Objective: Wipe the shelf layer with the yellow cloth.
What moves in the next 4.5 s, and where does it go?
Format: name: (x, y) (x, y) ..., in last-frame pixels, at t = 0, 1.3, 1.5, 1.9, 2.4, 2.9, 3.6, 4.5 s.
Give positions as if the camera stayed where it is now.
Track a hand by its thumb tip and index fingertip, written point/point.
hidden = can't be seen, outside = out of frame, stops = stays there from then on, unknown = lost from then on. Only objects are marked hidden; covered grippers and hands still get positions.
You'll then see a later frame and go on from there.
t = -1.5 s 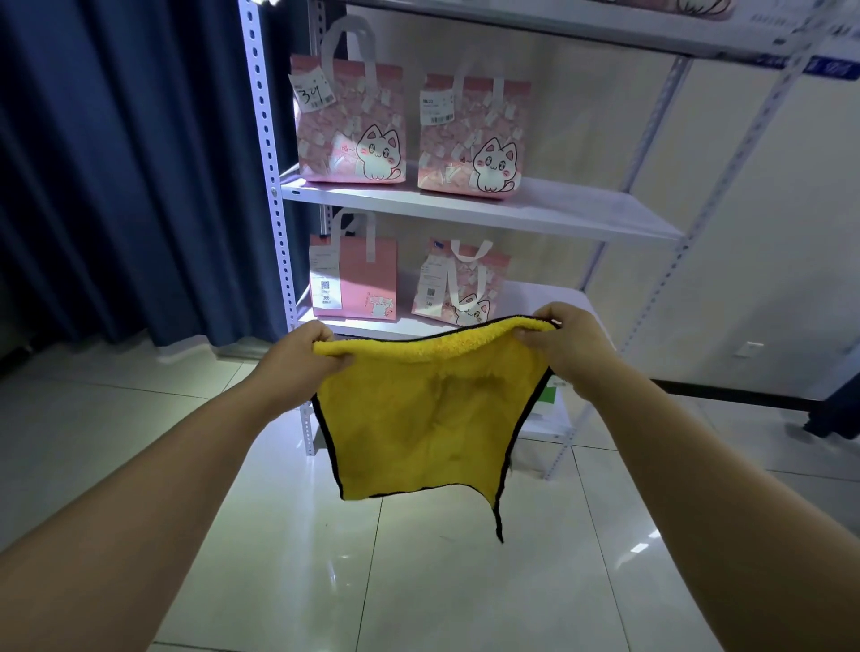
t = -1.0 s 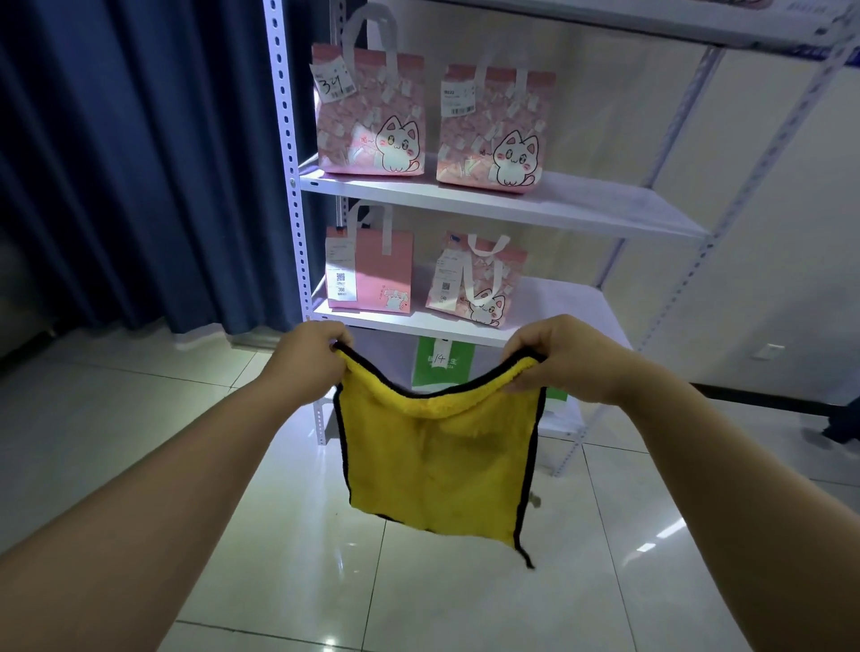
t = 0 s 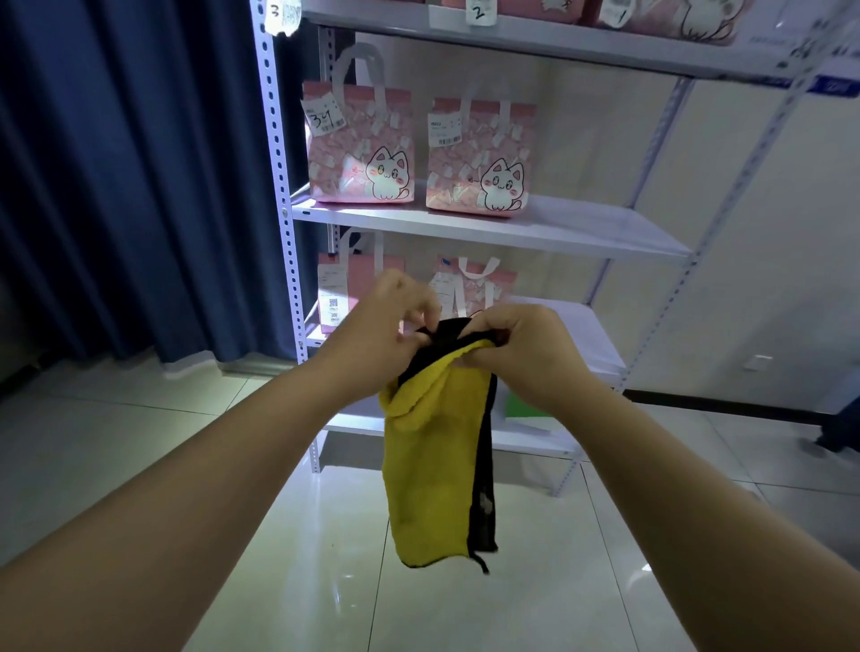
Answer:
yellow cloth with black trim: (438, 450) (458, 445) (460, 435) (436, 427) (450, 415) (435, 384) (469, 384) (467, 458)
left hand: (424, 335)/(439, 328) (436, 334)/(439, 331) (447, 337)/(452, 335) (438, 323)/(444, 315) (430, 368)/(433, 363) (417, 384)/(422, 379) (363, 382)/(351, 391) (445, 420)/(464, 386)
right hand: (450, 359)/(456, 347) (513, 363)/(514, 327) (485, 365)/(484, 323) (455, 348)/(487, 343) (468, 328)/(469, 333) (482, 272)/(490, 297) (591, 297)/(589, 313) (465, 387)/(460, 394)

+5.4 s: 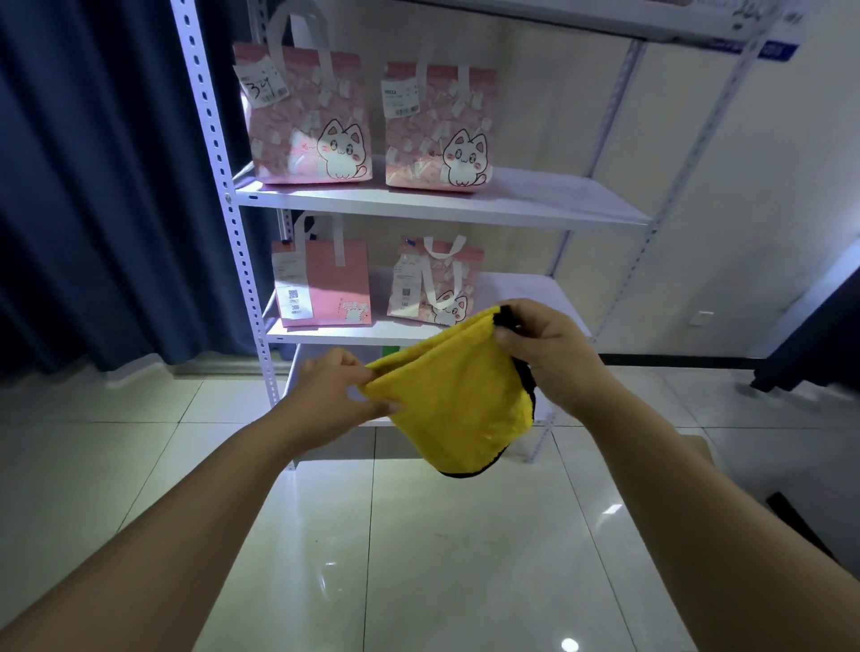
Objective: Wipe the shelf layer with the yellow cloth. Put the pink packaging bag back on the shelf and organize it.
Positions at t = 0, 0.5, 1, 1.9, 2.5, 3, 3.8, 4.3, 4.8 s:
yellow cloth with black trim: (457, 390) (521, 325) (597, 224) (634, 127) (594, 200) (601, 198) (588, 211) (604, 205) (617, 201)
left hand: (400, 404)/(388, 390) (482, 291)/(461, 264) (565, 199)/(559, 193) (588, 126)/(591, 117) (602, 215)/(609, 208) (601, 207)/(600, 204) (580, 191)/(574, 185) (599, 192)/(594, 192) (608, 187)/(605, 189)
right hand: (495, 329)/(482, 328) (601, 284)/(587, 266) (659, 207)/(651, 195) (683, 118)/(679, 109) (615, 231)/(616, 204) (632, 217)/(625, 210) (604, 196)/(591, 192) (626, 203)/(619, 197) (632, 185)/(632, 186)

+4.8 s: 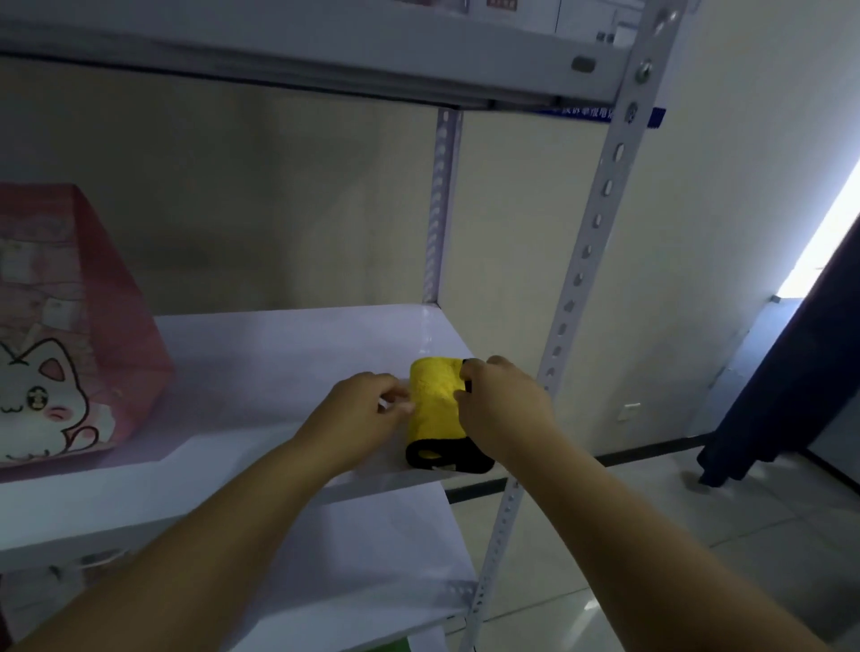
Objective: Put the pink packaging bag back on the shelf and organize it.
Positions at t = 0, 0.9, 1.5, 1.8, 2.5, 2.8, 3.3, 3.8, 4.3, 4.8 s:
yellow cloth with black trim: (442, 413) (415, 454) stops
pink cat bag with receipt marked 1: outside outside outside outside outside hidden (166, 365) (281, 337) (290, 345) (232, 354)
left hand: (413, 398)/(412, 393) outside outside outside unknown
right hand: (463, 385)/(467, 380) outside outside outside unknown

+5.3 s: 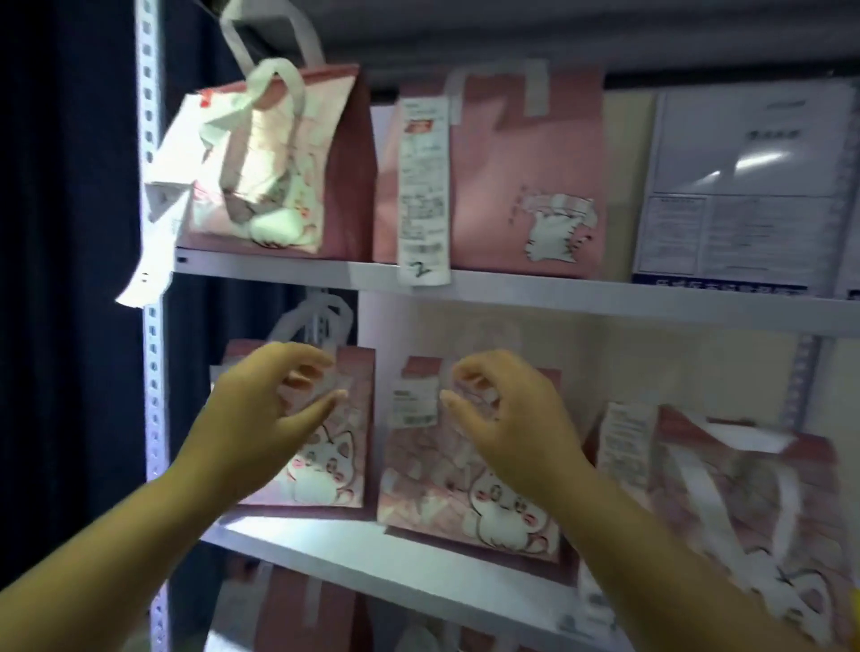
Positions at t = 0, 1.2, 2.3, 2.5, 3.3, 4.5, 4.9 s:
pink cat bag with receipt marked 3: (266, 168) (317, 178) outside outside (843, 177) (772, 198) (772, 198)
left hand: (344, 402)/(335, 371) (172, 208)/(163, 161) outside outside (761, 235)/(733, 150) (762, 457)/(737, 414) (629, 519)/(597, 465)
right hand: (444, 394)/(448, 376) (335, 215)/(330, 173) outside outside outside outside (857, 570)/outside

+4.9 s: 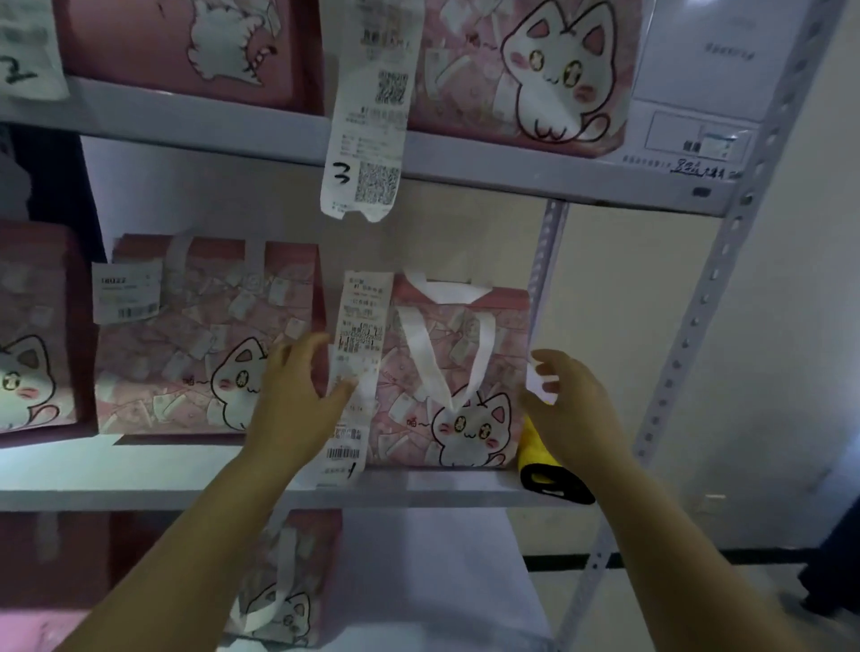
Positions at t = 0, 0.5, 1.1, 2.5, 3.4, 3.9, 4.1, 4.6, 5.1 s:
pink cat bag with receipt marked 1: (441, 376) (442, 376) (434, 422) outside outside outside outside stops
left hand: (354, 378)/(330, 333) (359, 387)/(356, 369) (305, 456)/(295, 418) unknown
right hand: (516, 384)/(530, 350) (507, 402)/(514, 381) (545, 469)/(548, 429) unknown

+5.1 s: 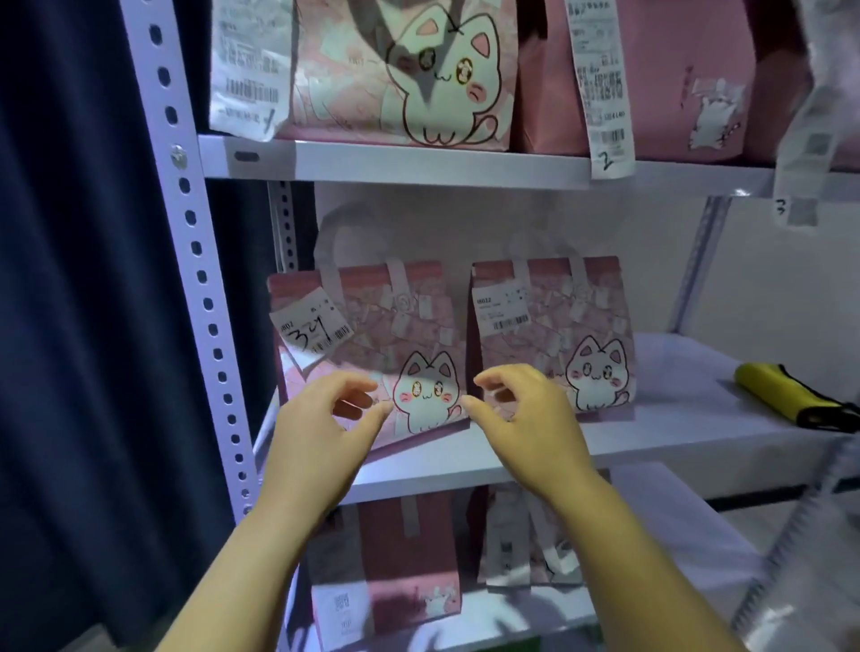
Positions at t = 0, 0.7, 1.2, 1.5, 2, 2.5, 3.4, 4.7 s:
pink cat bag with JB022 label: (554, 339) (554, 339) (554, 339) (554, 339) (554, 339) (547, 340) (635, 368) (738, 558)
left hand: (388, 402)/(383, 392) (402, 428)/(397, 418) (357, 418)/(296, 386) (345, 415)/(293, 384) (402, 394)/(378, 365) (512, 378)/(479, 354) (606, 427)/(608, 400) (715, 613)/(681, 579)
right hand: (464, 395)/(472, 383) (514, 402)/(513, 389) (459, 395)/(466, 348) (444, 395)/(460, 362) (496, 381)/(499, 367) (630, 361)/(644, 338) (731, 408)/(743, 380) (820, 607)/(828, 574)

